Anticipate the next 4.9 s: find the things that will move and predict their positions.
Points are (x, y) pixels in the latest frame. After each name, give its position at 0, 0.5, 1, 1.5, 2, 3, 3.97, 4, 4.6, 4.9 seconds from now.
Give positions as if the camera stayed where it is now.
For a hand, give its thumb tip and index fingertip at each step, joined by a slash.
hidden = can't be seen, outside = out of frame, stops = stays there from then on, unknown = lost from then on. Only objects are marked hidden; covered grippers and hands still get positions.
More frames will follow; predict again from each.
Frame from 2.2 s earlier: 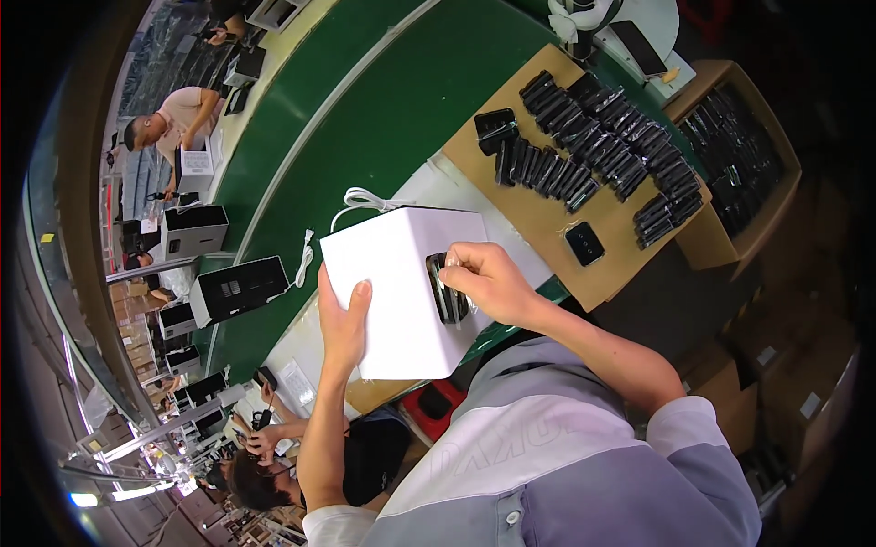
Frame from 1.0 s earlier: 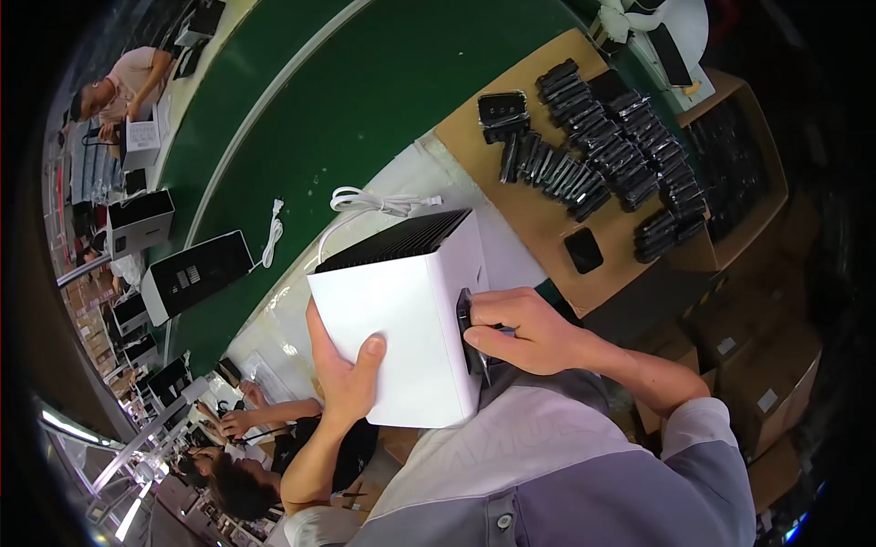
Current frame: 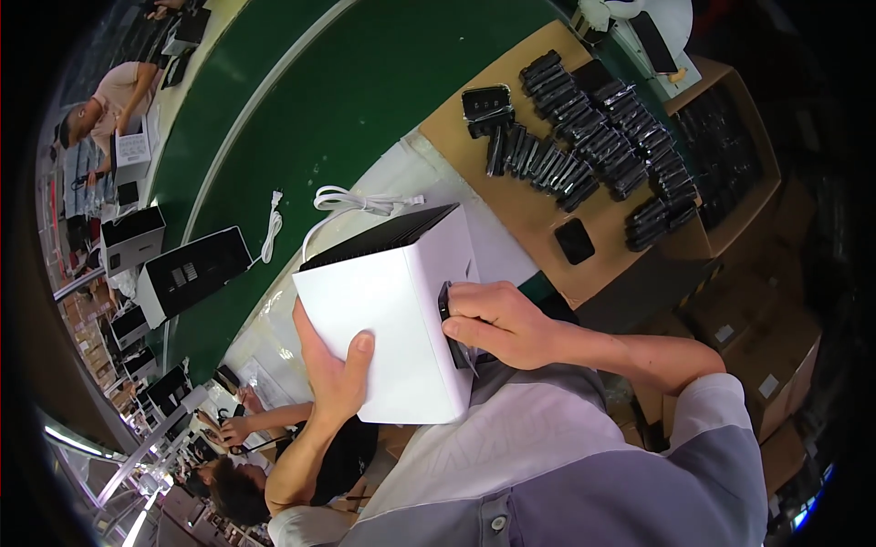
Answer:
white and black appliance with cord: (387, 315) (390, 328) (388, 326) (402, 325) (415, 314) (425, 300) (309, 87) (304, 60) outside outside
black control panel: (454, 323) (453, 322) (442, 311) (436, 311) (409, 312) (376, 329) hidden hidden hidden hidden
left hand: (369, 331)/(312, 284) (366, 331)/(316, 280) (356, 321)/(314, 276) (348, 321)/(309, 279) (328, 323)/(299, 282) (315, 337)/(284, 291) (273, 80)/(276, 85) (261, 51)/(266, 56) outside outside
right hand: (450, 331)/(472, 333) (465, 351)/(484, 345) (450, 353)/(469, 350) (517, 230)/(518, 175) (470, 274)/(472, 253) (450, 339)/(448, 339) (473, 238)/(475, 211) (471, 236)/(473, 210) (472, 247)/(472, 219) (471, 246)/(470, 219)

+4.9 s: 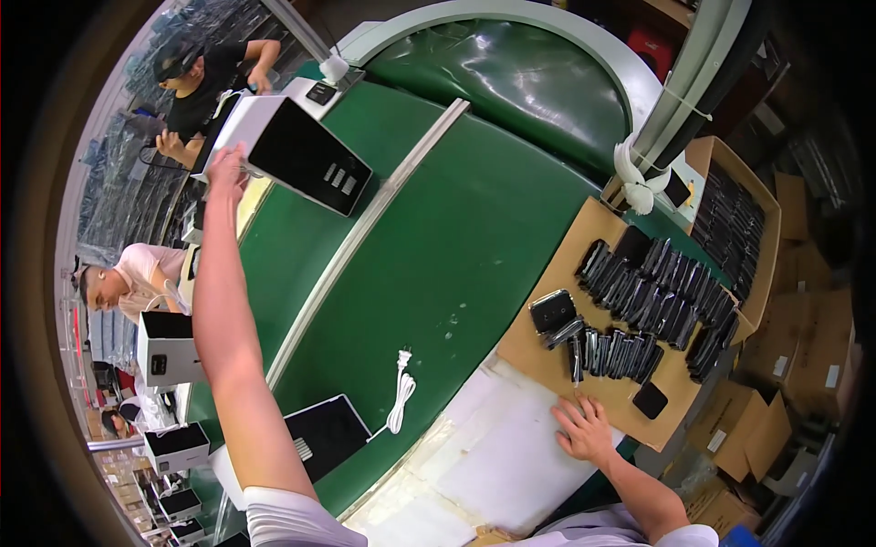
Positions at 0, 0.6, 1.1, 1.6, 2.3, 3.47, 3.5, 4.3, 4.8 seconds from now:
white and black appliance with cord: (292, 153) (251, 393) stops
white and black appliance with cord: (315, 440) (290, 429) (310, 443) (455, 515) (516, 439) (517, 475) (521, 474) (530, 488) (530, 488)
left hand: (240, 136)/(239, 146) (260, 498)/(240, 457) (255, 489)/(242, 452) outside/(404, 532) (452, 462)/(431, 446) (554, 502)/(530, 499) (553, 501)/(530, 498) outside outside
right hand: (560, 432)/(555, 411) (565, 423)/(559, 400) (532, 443)/(528, 431) (555, 477)/(546, 467) (584, 407)/(589, 385) (568, 448)/(551, 433) (569, 448)/(549, 435) (571, 438)/(554, 416) (571, 461)/(560, 449)

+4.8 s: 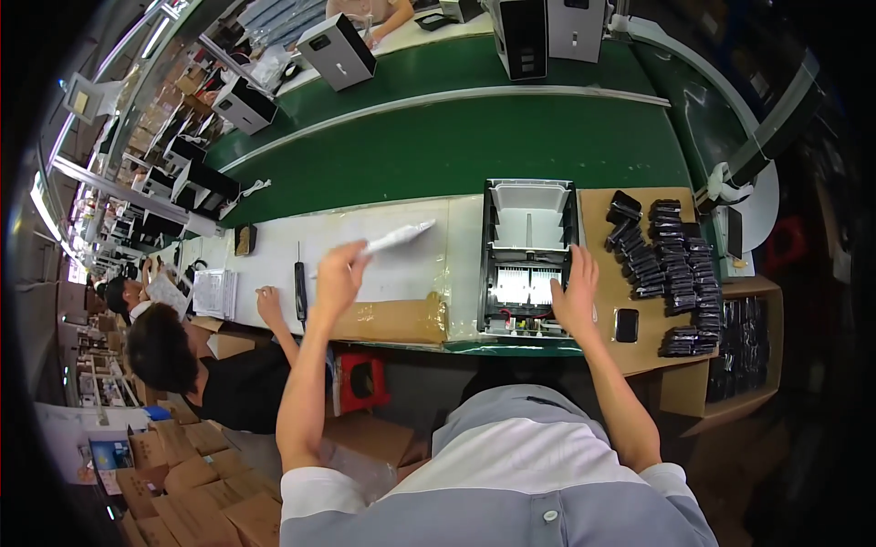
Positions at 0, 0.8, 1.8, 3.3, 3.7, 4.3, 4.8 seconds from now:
white and black appliance with cord: (528, 260) (528, 260) (528, 260) (528, 260) (547, 261) (547, 261) (507, 231)
white grille cover: (383, 243) (541, 252) (533, 251) (545, 262) (564, 261) (576, 232) hidden
black control panel: (626, 325) (626, 325) (626, 325) (626, 325) (626, 325) (621, 322) (642, 346)
left hand: (366, 258)/(362, 245) (507, 162)/(505, 154) (534, 194)/(525, 190) (533, 195)/(528, 184) (525, 318)/(519, 309) (519, 305)/(506, 290) (492, 171)/(483, 174)
right hand: (563, 282)/(578, 247) (547, 346)/(536, 361) (541, 342)/(524, 357) (494, 306)/(515, 270) (595, 350)/(606, 340) (613, 348)/(613, 342) (655, 357)/(651, 352)

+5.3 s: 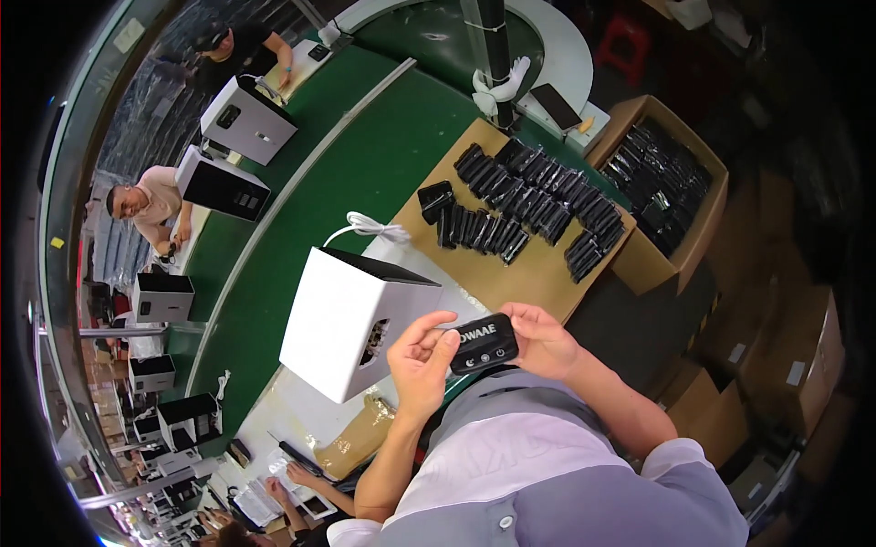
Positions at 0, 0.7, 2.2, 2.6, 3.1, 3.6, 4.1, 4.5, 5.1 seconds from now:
black control panel: (482, 343) (479, 354) (466, 359) (469, 351) (464, 349) (458, 347) (468, 344) (468, 341) (473, 339)
left hand: (454, 333)/(452, 314) (444, 355)/(439, 341) (450, 368)/(452, 355) (452, 363)/(450, 350) (447, 361)/(446, 348) (445, 360)/(442, 348) (457, 359)/(451, 347) (467, 363)/(457, 348) (291, 283)/(277, 274)
right hand: (509, 312)/(490, 315) (498, 324)/(492, 323) (494, 342)/(485, 334) (494, 339)/(502, 349) (484, 356)/(492, 365) (475, 376)/(483, 381) (480, 354)/(492, 352) (481, 351)/(477, 349) (481, 338)/(486, 347)

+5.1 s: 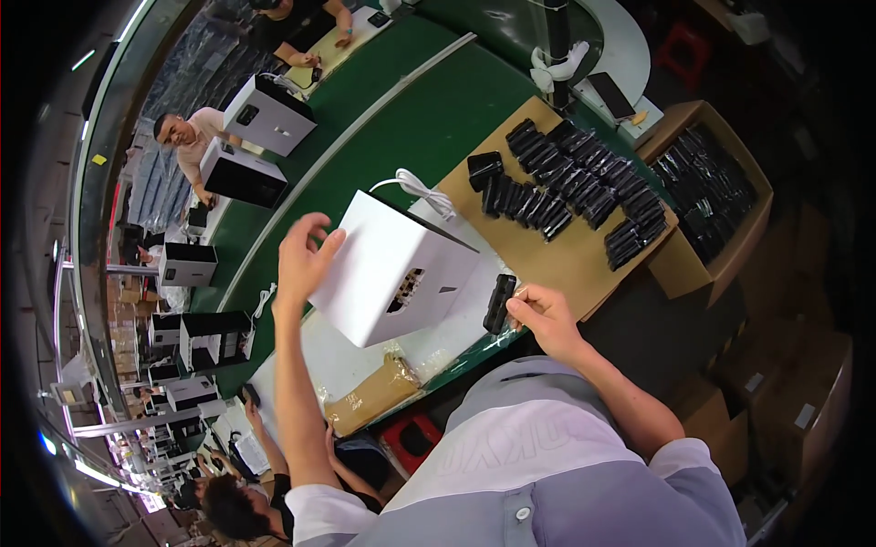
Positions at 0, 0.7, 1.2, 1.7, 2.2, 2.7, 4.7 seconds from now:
white and black appliance with cord: (393, 268) (395, 297) (391, 298) (393, 294) (389, 287) (388, 292) (325, 107)
black control panel: (500, 304) (455, 299) (433, 295) (428, 291) (428, 291) (431, 293) hidden
left hand: (324, 227)/(312, 218) (334, 271)/(348, 276) (352, 258)/(340, 240) (353, 260)/(341, 238) (357, 263)/(336, 238) (362, 263)/(341, 236) (298, 88)/(298, 99)
right hand: (509, 304)/(512, 315) (456, 299)/(471, 308) (432, 297)/(451, 303) (427, 296)/(443, 303) (428, 299)/(445, 302) (429, 305)/(444, 302) outside

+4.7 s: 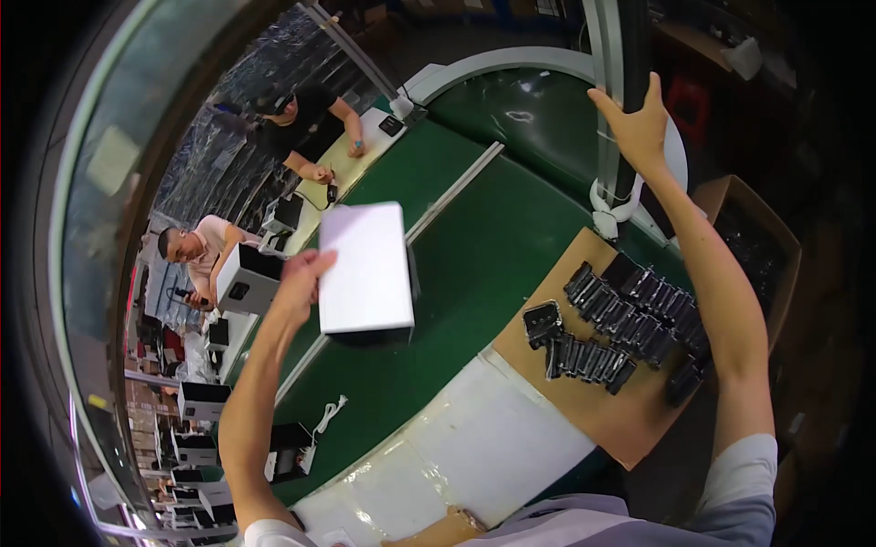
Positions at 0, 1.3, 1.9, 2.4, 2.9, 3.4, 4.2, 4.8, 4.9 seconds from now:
white and black appliance with cord: (365, 268) (316, 158) stops
white and black appliance with cord: (287, 451) (287, 451) (260, 457) (268, 442) (357, 473) (494, 455) (500, 449) stops
left hand: (331, 249)/(333, 262) (466, 400)/(463, 388) (263, 468)/(232, 452) (252, 439)/(236, 417) (279, 469)/(271, 429) (452, 390)/(461, 377) (481, 468)/(467, 466) (467, 476)/(454, 468) (459, 500)/(439, 493)
right hand: (594, 91)/(628, 74) (630, 91)/(653, 81) (628, 80)/(652, 62) (585, 421)/(586, 418) (468, 421)/(465, 434) (588, 434)/(589, 419) (531, 430)/(531, 402) stops

